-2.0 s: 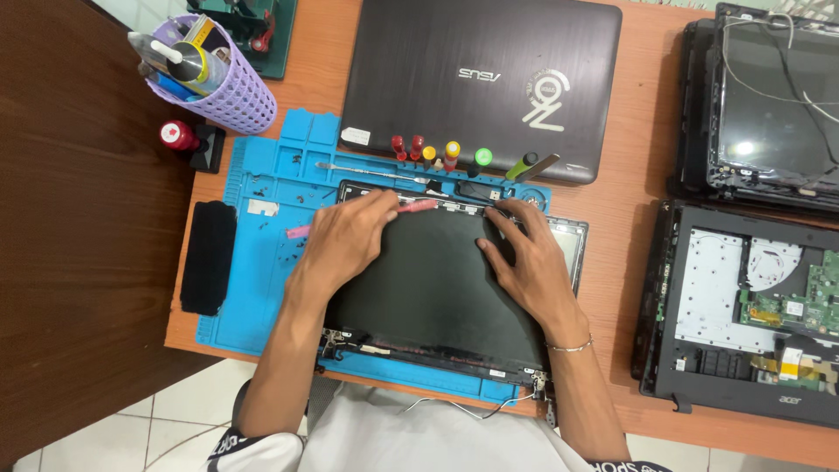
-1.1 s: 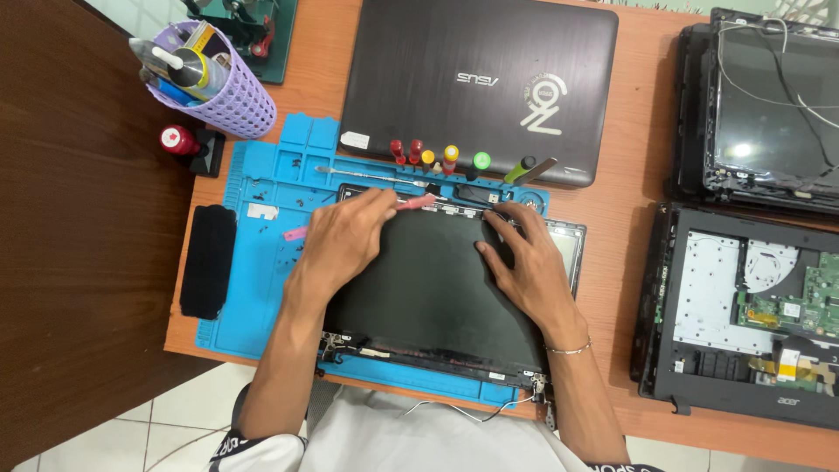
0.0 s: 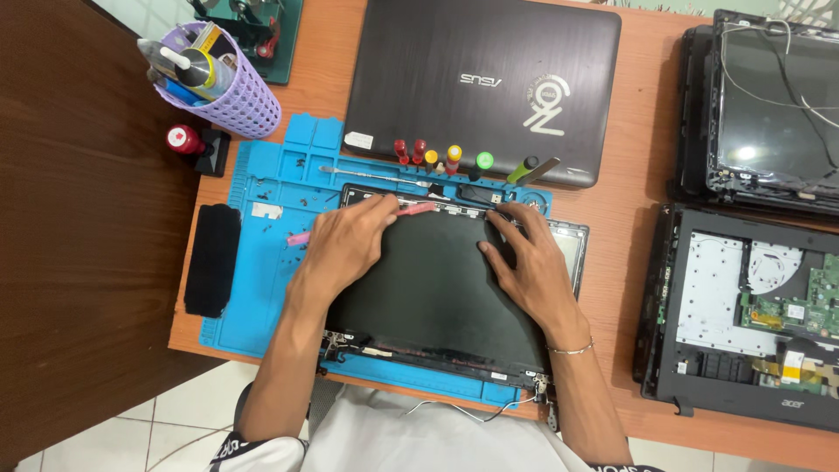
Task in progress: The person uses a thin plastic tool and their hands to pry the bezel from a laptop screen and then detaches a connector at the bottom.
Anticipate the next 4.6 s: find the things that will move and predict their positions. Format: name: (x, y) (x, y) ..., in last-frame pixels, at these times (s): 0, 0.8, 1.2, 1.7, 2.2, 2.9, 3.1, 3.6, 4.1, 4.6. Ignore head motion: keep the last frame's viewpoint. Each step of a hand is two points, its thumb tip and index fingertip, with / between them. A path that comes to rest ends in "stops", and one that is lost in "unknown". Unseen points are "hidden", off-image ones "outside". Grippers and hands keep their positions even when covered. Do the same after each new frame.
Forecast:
pink toothbrush: (405, 211) (408, 212) (402, 206) (409, 212) (403, 206) (409, 212) (413, 207) (423, 205) (431, 203) (439, 206)
left hand: (388, 215)/(388, 213) (388, 217)/(395, 207) (385, 212)/(388, 207) (390, 216)/(396, 207) (386, 213)/(391, 205) (392, 215)/(393, 211) (397, 209)/(395, 207) (405, 209)/(410, 199) (411, 207)/(419, 196) (417, 208)/(426, 199)

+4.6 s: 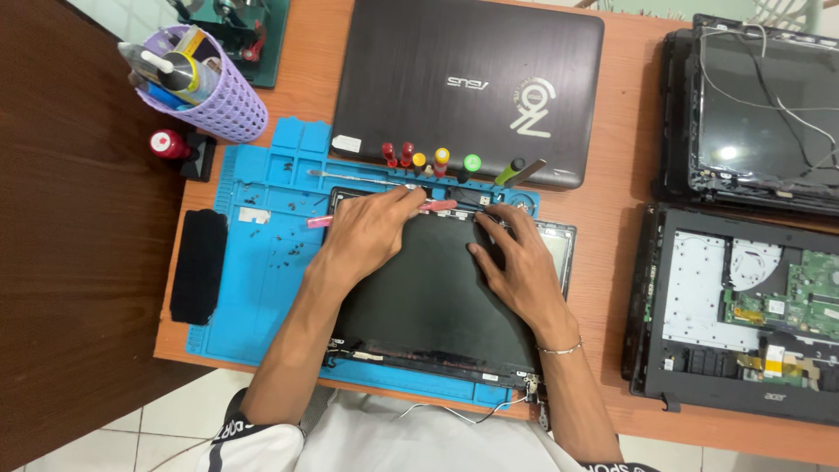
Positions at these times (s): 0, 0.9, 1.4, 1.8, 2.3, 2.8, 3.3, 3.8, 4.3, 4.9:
pink toothbrush: (429, 207) (370, 202) (364, 202) (384, 207) (381, 213) (374, 211) (373, 206) (383, 213) (392, 219) (385, 209)
left hand: (407, 210)/(415, 201) (353, 209)/(349, 208) (349, 210)/(344, 211) (369, 214)/(366, 210) (364, 218)/(363, 214) (358, 216)/(356, 214) (358, 213)/(355, 213) (369, 220)/(367, 218) (375, 228)/(375, 220) (368, 215)/(368, 211)

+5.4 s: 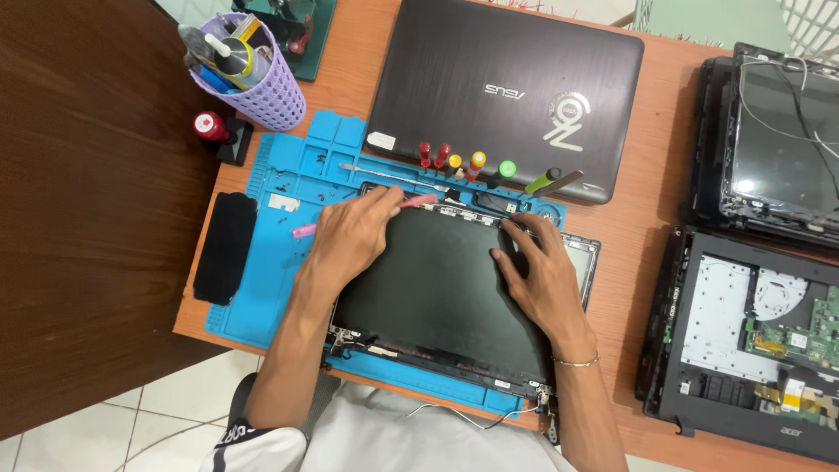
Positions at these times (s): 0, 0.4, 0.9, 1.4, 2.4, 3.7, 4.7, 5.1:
pink toothbrush: (409, 202) (407, 224) (379, 198) (383, 199) (386, 202) (381, 203) (363, 195) (345, 194)
left hand: (393, 208)/(393, 202) (391, 225)/(384, 224) (365, 204)/(360, 204) (368, 202)/(361, 203) (374, 208)/(367, 207) (369, 209)/(364, 206) (347, 201)/(345, 200) (330, 200)/(324, 206)

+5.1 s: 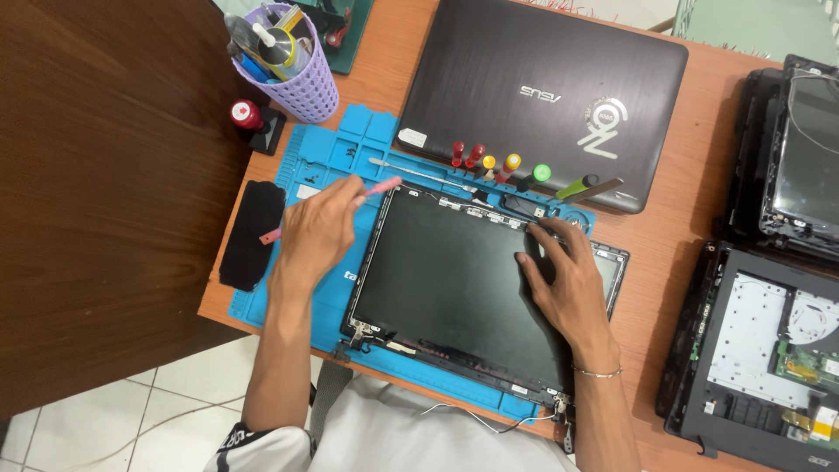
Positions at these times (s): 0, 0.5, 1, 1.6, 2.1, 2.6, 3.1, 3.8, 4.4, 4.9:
left hand: (359, 196)/(353, 201) (366, 195)/(363, 196) (360, 198)/(360, 195) (362, 196)/(360, 194) (362, 196)/(357, 196) (356, 201)/(350, 203) (353, 209)/(347, 212) (367, 219)/(365, 216) (367, 221)/(363, 222) (373, 208)/(370, 209)

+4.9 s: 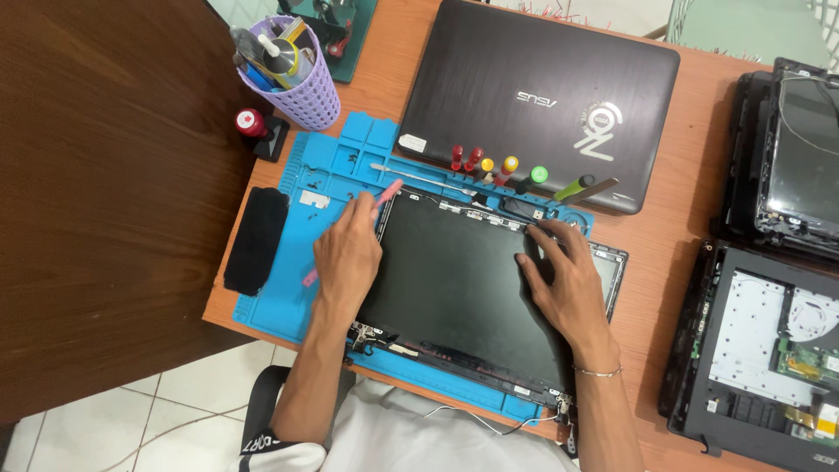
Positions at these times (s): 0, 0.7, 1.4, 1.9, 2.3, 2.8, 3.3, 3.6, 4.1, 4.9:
pink toothbrush: (383, 198) (402, 202) (419, 209) (412, 204) (381, 206) (382, 196) (372, 231) (360, 220) stops
left hand: (372, 211)/(369, 212) (390, 215)/(387, 216) (408, 220)/(402, 223) (399, 217)/(395, 218) (370, 219)/(367, 221) (375, 211)/(371, 212) (362, 247)/(359, 248) (352, 242)/(349, 240) stops
right hand: (519, 257)/(530, 225) (521, 257)/(533, 225) (523, 259)/(534, 227) (523, 257)/(535, 226) (522, 255)/(535, 223) (522, 257)/(535, 226) (520, 258)/(532, 227) (493, 264)/(502, 224) (392, 249)/(400, 202) (391, 247)/(400, 203)

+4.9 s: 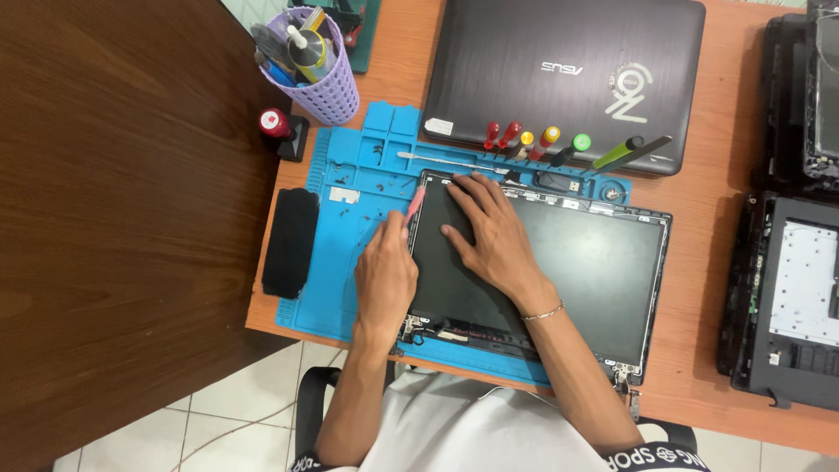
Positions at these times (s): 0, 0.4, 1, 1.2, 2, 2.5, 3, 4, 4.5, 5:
pink toothbrush: (413, 206) (409, 192) (410, 187) (415, 183) (410, 180) (409, 215) (417, 199) (406, 243) (402, 258) (390, 279)
left hand: (404, 232)/(403, 226) (402, 216)/(400, 209) (404, 212)/(401, 206) (409, 206)/(406, 199) (400, 206)/(398, 194) (400, 238)/(397, 229) (410, 222)/(407, 215) (397, 266)/(395, 263) (393, 283)/(391, 281) (380, 302)/(379, 299)

